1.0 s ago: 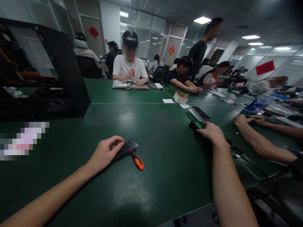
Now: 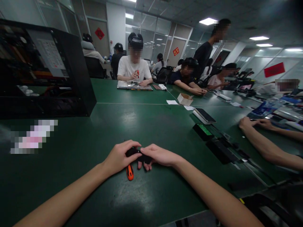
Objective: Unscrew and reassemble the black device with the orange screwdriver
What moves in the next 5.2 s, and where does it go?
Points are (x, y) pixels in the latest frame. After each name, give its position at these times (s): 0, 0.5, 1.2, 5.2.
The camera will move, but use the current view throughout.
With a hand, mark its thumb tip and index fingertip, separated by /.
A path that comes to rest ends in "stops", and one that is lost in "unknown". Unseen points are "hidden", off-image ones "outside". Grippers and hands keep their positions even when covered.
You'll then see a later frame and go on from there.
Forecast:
flat black device cover: (139, 155) (203, 127) (202, 128) (204, 130)
left hand: (139, 153)/(141, 147) (138, 153)/(142, 148) (138, 156)/(143, 153) (124, 146)/(133, 145)
right hand: (139, 149)/(139, 163) (203, 126)/(206, 124) (201, 128)/(203, 126) (172, 211)/(167, 203)

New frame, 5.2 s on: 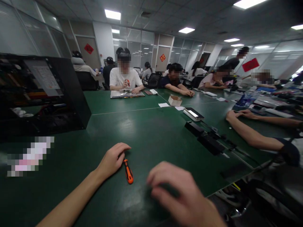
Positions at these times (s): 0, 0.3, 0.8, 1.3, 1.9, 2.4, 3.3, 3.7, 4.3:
orange screwdriver: (127, 167) (127, 167) (125, 169) (132, 160) (143, 141) (139, 143) (137, 147) stops
black device housing with green circuit board: (210, 146) (210, 146) (198, 143) (130, 150) (127, 150) (126, 150) (125, 151) (125, 152) (126, 154)
flat black device cover: (212, 143) (212, 143) (199, 140) (129, 147) (127, 146) (126, 146) (124, 147) (124, 150) (126, 151)
left hand: (123, 152)/(131, 150) (121, 154)/(126, 159) (124, 154)/(127, 157) (122, 149)/(127, 144) (126, 148)/(123, 136) (132, 153)/(126, 138) (132, 156)/(126, 137) (134, 157)/(127, 138) (131, 160)/(126, 140)
right hand: (171, 206)/(167, 199) (210, 142)/(219, 143) (197, 146)/(204, 147) (134, 157)/(134, 149) (139, 145)/(136, 140) (134, 149)/(133, 142) (133, 154)/(132, 145) (133, 153)/(132, 144) (136, 152)/(134, 143)

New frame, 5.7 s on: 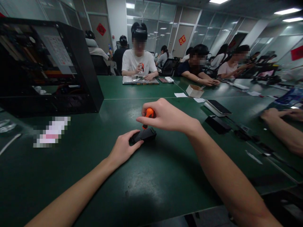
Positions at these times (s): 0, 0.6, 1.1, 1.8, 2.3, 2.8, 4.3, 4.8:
orange screwdriver: (147, 120) (147, 121) (138, 123) (149, 120) (146, 118) (145, 118) (147, 117) (144, 118)
left hand: (143, 141)/(142, 131) (145, 138)/(146, 131) (141, 136)/(142, 132) (144, 134)/(144, 129) (144, 135)/(143, 128) unknown
right hand: (137, 120)/(146, 121) (136, 122)/(144, 122) (131, 130)/(140, 128) (144, 122)/(143, 124) (146, 120)/(135, 118) (144, 118)/(134, 119) (146, 115)/(138, 115) (144, 117)/(133, 116)

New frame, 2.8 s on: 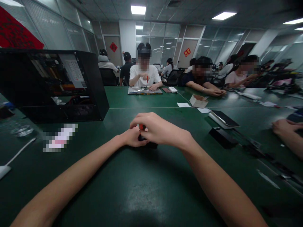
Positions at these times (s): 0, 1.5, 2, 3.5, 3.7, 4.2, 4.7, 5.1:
orange screwdriver: (142, 129) (144, 128) (141, 130) (146, 132) (144, 133) (140, 133) (139, 135) (148, 147)
right hand: (141, 129)/(131, 129) (143, 127)/(136, 126) (141, 129)/(131, 126) (144, 131)/(144, 130) (145, 132)/(141, 133) (140, 135)/(136, 137) (138, 138)/(136, 143) (152, 147)/(155, 150)

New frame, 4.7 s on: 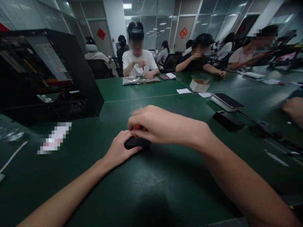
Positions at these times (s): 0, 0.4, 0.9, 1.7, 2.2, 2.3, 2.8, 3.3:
orange screwdriver: (137, 128) (149, 139) (162, 133) (163, 131) (164, 128) (164, 128) (159, 131) (157, 138)
right hand: (136, 132)/(134, 137) (153, 139)/(156, 142) (164, 136)/(165, 141) (164, 136)/(163, 140) (163, 134)/(163, 135) (162, 135)/(163, 134) (149, 131)/(162, 132) (151, 131)/(158, 141)

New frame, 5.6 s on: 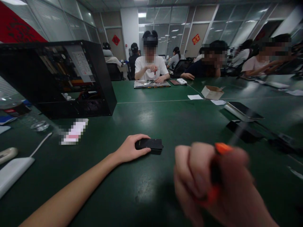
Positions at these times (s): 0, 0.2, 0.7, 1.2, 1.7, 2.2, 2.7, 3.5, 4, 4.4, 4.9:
orange screwdriver: (222, 154) (174, 126) (172, 137) (166, 137) (164, 137) (167, 135) stops
black device housing with green circuit board: (150, 150) (148, 150) (149, 149) (149, 149) (149, 149) (148, 146) (148, 146) (146, 147) (252, 149) (265, 156) (278, 161)
flat black device cover: (149, 144) (148, 143) (148, 143) (149, 144) (149, 143) (144, 134) (138, 134) (140, 136) (141, 136) (145, 140) (146, 140)
left hand: (149, 149)/(150, 139) (149, 150)/(150, 140) (149, 149)/(151, 139) (149, 149)/(151, 140) (149, 149)/(151, 139) (146, 141)/(147, 133) (139, 131)/(139, 135) (139, 135)/(138, 137) (140, 132)/(139, 131) (144, 138)/(144, 137) (144, 141)/(148, 141)
right hand: (263, 206)/(205, 202) (167, 129)/(173, 136) (167, 138)/(175, 139) (162, 140)/(168, 138) (164, 141)/(161, 139) (166, 138)/(164, 137) (163, 137)/(161, 134) (146, 154)/(142, 139) (246, 150)/(251, 139) (240, 147)/(243, 137) (150, 140)/(144, 137)

